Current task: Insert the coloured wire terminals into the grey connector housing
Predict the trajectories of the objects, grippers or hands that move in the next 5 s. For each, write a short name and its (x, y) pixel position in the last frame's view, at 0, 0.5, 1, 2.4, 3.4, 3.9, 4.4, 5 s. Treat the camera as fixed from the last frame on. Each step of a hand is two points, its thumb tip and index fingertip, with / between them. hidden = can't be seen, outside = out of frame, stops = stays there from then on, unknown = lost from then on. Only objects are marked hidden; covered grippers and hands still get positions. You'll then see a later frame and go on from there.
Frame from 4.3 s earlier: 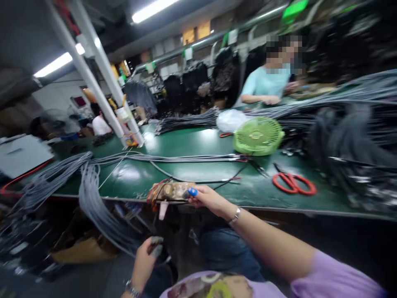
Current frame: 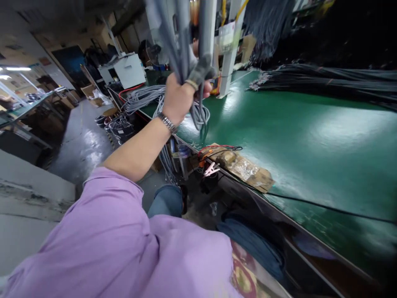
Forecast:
bunch of grey cables with coloured wire ends: (183, 62) (84, 162) (154, 175) (176, 192) (140, 189) (144, 189) (145, 180) (150, 179)
left hand: (199, 60)/(209, 78) (93, 159)/(115, 160) (160, 178)/(168, 188) (185, 203)/(185, 205) (146, 186)/(157, 190) (152, 188)/(166, 189) (145, 173)/(159, 182) unknown

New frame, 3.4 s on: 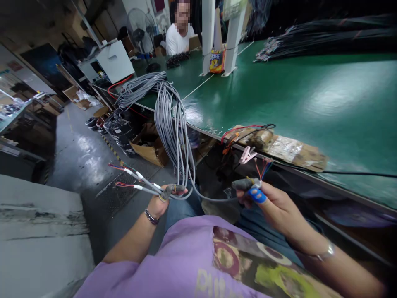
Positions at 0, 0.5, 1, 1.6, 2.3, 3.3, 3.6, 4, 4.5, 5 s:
bunch of grey cables with coloured wire ends: (166, 191) (173, 191) (169, 180) (171, 178) (204, 167) (213, 178) (211, 176) (210, 176) (205, 172) (209, 174)
left hand: (171, 187)/(183, 189) (182, 189)/(194, 186) (171, 172)/(189, 180) unknown
right hand: (248, 192)/(236, 194) (219, 183)/(211, 184) (202, 198)/(199, 190) (221, 187)/(220, 190) (220, 190)/(216, 197) (229, 181)/(232, 186) (233, 180)/(234, 186) (231, 181)/(233, 186) (233, 181)/(232, 185) (234, 175)/(235, 180)

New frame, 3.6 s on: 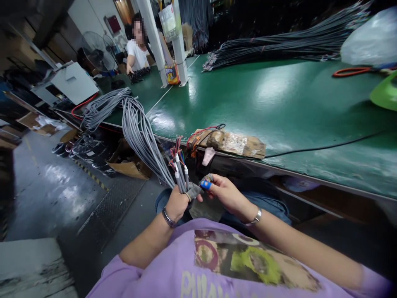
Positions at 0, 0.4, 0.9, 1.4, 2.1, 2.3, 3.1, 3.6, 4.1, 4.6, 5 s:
bunch of grey cables with coloured wire ends: (183, 184) (182, 184) (177, 181) (181, 182) (187, 186) (182, 184) (177, 181) (183, 167) (190, 162) stops
left hand: (200, 188)/(199, 197) (200, 187)/(198, 198) (196, 184)/(193, 192) (200, 186)/(198, 197) (204, 193)/(200, 202) (201, 189)/(197, 199) (196, 184)/(194, 192) (201, 179)/(197, 183) (207, 173)/(202, 176) stops
right hand: (200, 183)/(204, 187) (198, 184)/(204, 188) (201, 184)/(202, 187) (201, 178)/(204, 182) (201, 177)/(205, 183) (207, 177)/(208, 185) (202, 198)/(207, 200) (215, 153)/(205, 163) (213, 148)/(206, 158) stops

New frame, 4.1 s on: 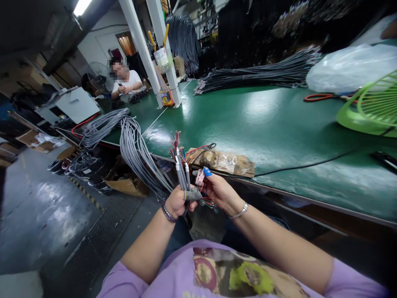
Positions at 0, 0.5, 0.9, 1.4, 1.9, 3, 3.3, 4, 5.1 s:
bunch of grey cables with coloured wire ends: (184, 181) (181, 181) (181, 182) (177, 188) (178, 183) (177, 190) (178, 188) (180, 188) (177, 187)
left hand: (200, 193)/(197, 195) (199, 194)/(195, 197) (199, 194)/(195, 196) (197, 197)/(193, 205) (195, 193)/(193, 197) (197, 195)/(194, 203) (198, 192)/(195, 200) (199, 193)/(196, 201) (196, 188)/(195, 197)

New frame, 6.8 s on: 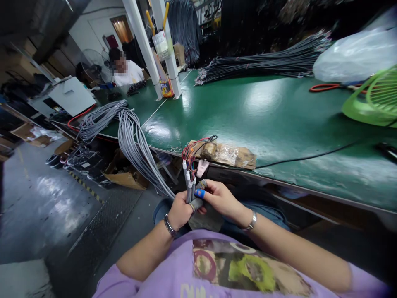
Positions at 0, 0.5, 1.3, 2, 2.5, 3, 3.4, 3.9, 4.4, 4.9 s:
bunch of grey cables with coloured wire ends: (190, 192) (176, 187) (177, 189) (184, 177) (181, 181) (178, 180) (181, 179) (179, 186) (177, 179) (180, 178)
left hand: (206, 199)/(204, 204) (196, 189)/(195, 195) (196, 190)/(196, 198) (202, 183)/(202, 189) (201, 187)/(201, 193) (199, 181)/(199, 188) (200, 180)/(200, 188) (198, 187)/(198, 195) (198, 180)/(199, 187) (199, 181)/(199, 187)
right hand: (196, 191)/(199, 195) (199, 184)/(201, 191) (201, 179)/(201, 187) (206, 162)/(201, 171) (207, 161)/(200, 169) (210, 161)/(200, 170) (205, 159)/(198, 167) (212, 171)/(202, 180) (209, 161)/(200, 171) (209, 159)/(200, 168)

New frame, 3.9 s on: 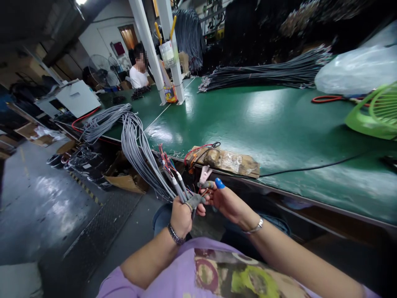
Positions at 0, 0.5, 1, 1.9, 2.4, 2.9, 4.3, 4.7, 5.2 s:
bunch of grey cables with coloured wire ends: (181, 191) (180, 185) (183, 184) (187, 194) (184, 194) (189, 197) (181, 192) stops
left hand: (201, 194)/(201, 202) (201, 187)/(202, 194) (202, 188)/(201, 194) (206, 200)/(206, 206) (202, 197)/(203, 205) (206, 201)/(206, 209) (201, 196)/(201, 203) stops
right hand: (215, 177)/(204, 187) (212, 168)/(202, 177) (212, 165)/(203, 174) (205, 196)/(203, 195) (202, 194)/(205, 199) (205, 185)/(209, 189) (202, 194)/(204, 197) (209, 186)/(206, 197) (200, 194)/(204, 198)

